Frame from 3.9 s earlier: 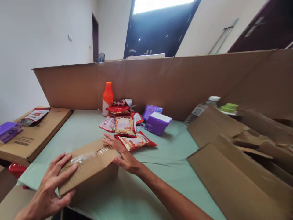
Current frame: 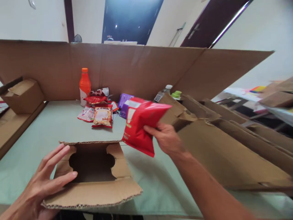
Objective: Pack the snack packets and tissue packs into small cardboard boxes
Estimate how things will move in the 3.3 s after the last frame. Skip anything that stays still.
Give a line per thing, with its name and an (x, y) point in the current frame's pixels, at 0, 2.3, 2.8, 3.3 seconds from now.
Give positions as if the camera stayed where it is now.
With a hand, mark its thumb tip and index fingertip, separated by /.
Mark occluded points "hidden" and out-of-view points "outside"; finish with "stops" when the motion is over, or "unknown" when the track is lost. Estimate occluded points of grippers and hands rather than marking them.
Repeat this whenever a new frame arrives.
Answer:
small taped cardboard box: (94, 174) hidden hidden (88, 171)
red snack packet: (142, 125) hidden hidden (91, 173)
white Super Meal pouch: hidden (103, 112) (105, 116) (150, 117)
right hand: (142, 126)/(137, 125) (132, 121)/(131, 121) (107, 108)/(108, 109) (145, 132)/(144, 125)

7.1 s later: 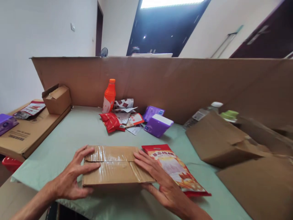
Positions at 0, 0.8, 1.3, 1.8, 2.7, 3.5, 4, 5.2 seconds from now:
small taped cardboard box: (117, 166) (35, 124) (54, 110) stops
small plain cardboard box: (261, 189) (261, 189) (261, 189) (261, 189) outside (185, 186) (147, 172) (139, 170)
red snack packet: (176, 170) (176, 170) (169, 156) (148, 147) (143, 136) stops
purple tissue pack: (158, 125) (158, 125) (158, 125) (158, 125) (158, 125) (158, 125) (175, 116) (120, 162)
left hand: (92, 185)/(100, 164) (29, 127)/(25, 124) unknown
right hand: (141, 179)/(134, 160) (85, 156)/(80, 147) (153, 169)/(151, 157) (159, 163)/(152, 150) outside (186, 123)/(185, 117) (181, 117)/(187, 112) (160, 117)/(157, 115)

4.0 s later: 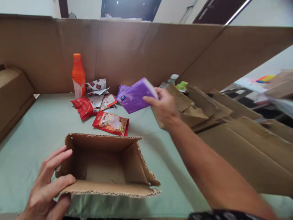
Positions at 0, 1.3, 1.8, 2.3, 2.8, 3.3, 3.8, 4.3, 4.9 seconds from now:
small plain cardboard box: (105, 166) (100, 164) (102, 165) (105, 165) (101, 177) (98, 179) (94, 170) (94, 177) (102, 170)
purple tissue pack: (136, 96) (86, 157) stops
purple tissue pack: (123, 92) (123, 92) (124, 95) (129, 89) (115, 156) (106, 161) (109, 159) (112, 156) (112, 156)
left hand: (63, 184)/(77, 182) (65, 178)/(77, 172) unknown
right hand: (140, 97)/(146, 91) (122, 100)/(120, 98) (122, 93)/(125, 90) (131, 90)/(141, 77) (126, 165)/(122, 123) (109, 166)/(104, 152) (113, 168)/(109, 157) (141, 173)/(131, 148) (134, 162)/(134, 126)

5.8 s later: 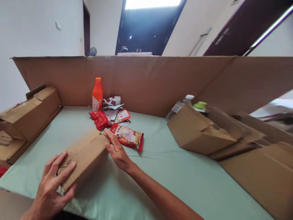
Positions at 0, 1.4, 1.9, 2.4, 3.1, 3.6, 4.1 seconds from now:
small plain cardboard box: (85, 159) hidden (62, 105) stops
small cardboard box with torn flaps: (198, 130) (198, 130) (206, 123) (207, 213) (104, 164) (108, 173) (114, 165)
red snack packet: (127, 137) (127, 137) (127, 137) (127, 137) (127, 137) (127, 135) (165, 106)
right hand: (106, 143)/(103, 131) (102, 142)/(100, 138) (207, 118)/(209, 115) outside (178, 151)/(163, 150) (126, 132)/(129, 134) (164, 126)/(166, 125)

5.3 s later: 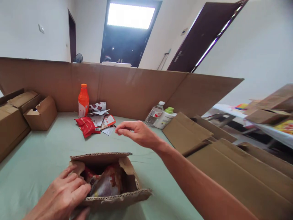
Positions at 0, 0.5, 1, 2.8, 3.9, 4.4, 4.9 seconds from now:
small cardboard box with torn flaps: (108, 182) (111, 182) (115, 182) (111, 200) (113, 202) (111, 198) (109, 194)
red snack packet: (105, 182) (111, 179) (116, 177) (113, 202) stops
white Super Meal pouch: (99, 112) (98, 112) (128, 111) (100, 178) (102, 187) stops
white Super Meal pouch: (97, 120) (97, 120) (97, 120) (97, 120) (97, 120) (98, 120) (121, 115)
right hand: (117, 132)/(113, 135) (98, 115)/(98, 113) (129, 111)/(128, 113) (116, 178)/(123, 186) (111, 162)/(105, 165) (97, 125)/(97, 120) (133, 108)/(132, 114)

